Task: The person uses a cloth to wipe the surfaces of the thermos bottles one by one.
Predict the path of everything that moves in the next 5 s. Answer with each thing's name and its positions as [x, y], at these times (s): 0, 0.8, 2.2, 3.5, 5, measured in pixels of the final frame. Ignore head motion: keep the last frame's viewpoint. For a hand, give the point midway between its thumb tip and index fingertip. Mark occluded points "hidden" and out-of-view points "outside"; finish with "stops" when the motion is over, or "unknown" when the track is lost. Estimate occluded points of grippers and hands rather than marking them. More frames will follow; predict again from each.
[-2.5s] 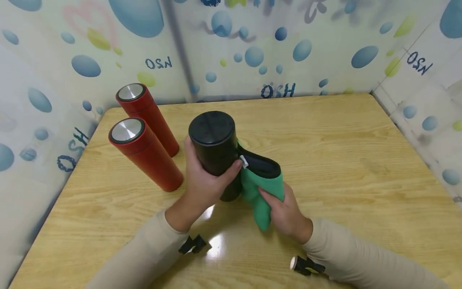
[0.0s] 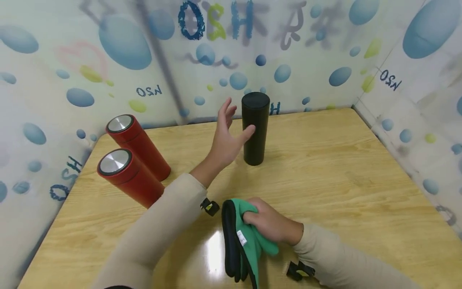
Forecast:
red thermos with silver top: [135, 181] [135, 181] [135, 182] [197, 193] [219, 189]
green cloth with black trim: [243, 238] [232, 212] [234, 208] [244, 188] [249, 195]
left hand: [238, 112] [108, 158] [119, 155] [193, 167] [215, 168]
right hand: [243, 221] [238, 197] [241, 191] [242, 184] [237, 190]

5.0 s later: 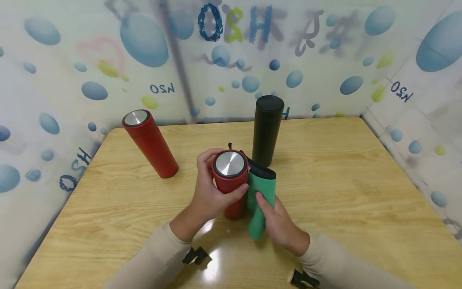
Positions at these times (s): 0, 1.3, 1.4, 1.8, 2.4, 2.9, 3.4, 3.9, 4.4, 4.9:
red thermos with silver top: [232, 188] [236, 193] [236, 192] [237, 190] [202, 178] [200, 185] [206, 189] [211, 180] [207, 179] [205, 172]
green cloth with black trim: [261, 195] [263, 199] [263, 199] [266, 196] [265, 188] [262, 194] [263, 194] [257, 195] [252, 201] [251, 204]
left hand: [230, 167] [236, 173] [236, 172] [241, 171] [226, 166] [231, 177] [233, 174] [208, 158] [186, 161] [183, 149]
right hand: [248, 190] [245, 193] [244, 195] [252, 188] [261, 183] [252, 194] [255, 188] [257, 180] [254, 182] [252, 185]

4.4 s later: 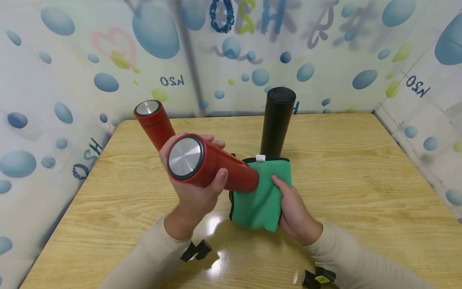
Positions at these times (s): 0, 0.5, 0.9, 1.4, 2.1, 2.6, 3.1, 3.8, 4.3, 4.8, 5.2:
red thermos with silver top: [219, 169] [217, 162] [224, 134] [237, 128] stops
red thermos with silver top: [160, 132] [160, 132] [160, 132] [160, 132] [160, 132] [160, 132] [166, 136] [226, 182] [246, 188] stops
green cloth with black trim: [261, 194] [260, 197] [254, 206] [255, 205] [254, 202] [254, 202] [256, 199] [265, 182] [270, 192] stops
left hand: [200, 150] [196, 138] [217, 105] [233, 104] [196, 112] [130, 115] [149, 123] [214, 172] [235, 177] stops
right hand: [263, 175] [261, 179] [258, 185] [258, 186] [258, 184] [257, 184] [259, 181] [262, 183] [251, 199] [248, 203] [254, 203]

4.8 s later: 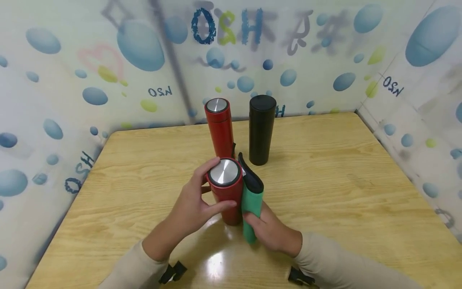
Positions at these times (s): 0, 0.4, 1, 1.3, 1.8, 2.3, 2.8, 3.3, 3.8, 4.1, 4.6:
red thermos with silver top: [229, 194] [225, 194] [223, 195] [220, 195] [220, 195] [218, 196] [186, 185] [189, 191] [181, 178] [186, 187] [189, 186]
green cloth with black trim: [252, 197] [254, 198] [254, 197] [253, 198] [255, 194] [255, 193] [255, 187] [252, 193] [247, 197] [246, 203] [242, 210]
left hand: [222, 182] [220, 182] [225, 178] [224, 179] [219, 179] [227, 181] [213, 175] [219, 182] [191, 159] [187, 166] [192, 172]
right hand: [235, 207] [240, 206] [238, 196] [234, 201] [239, 196] [242, 191] [249, 190] [242, 197] [250, 179] [243, 184] [239, 190]

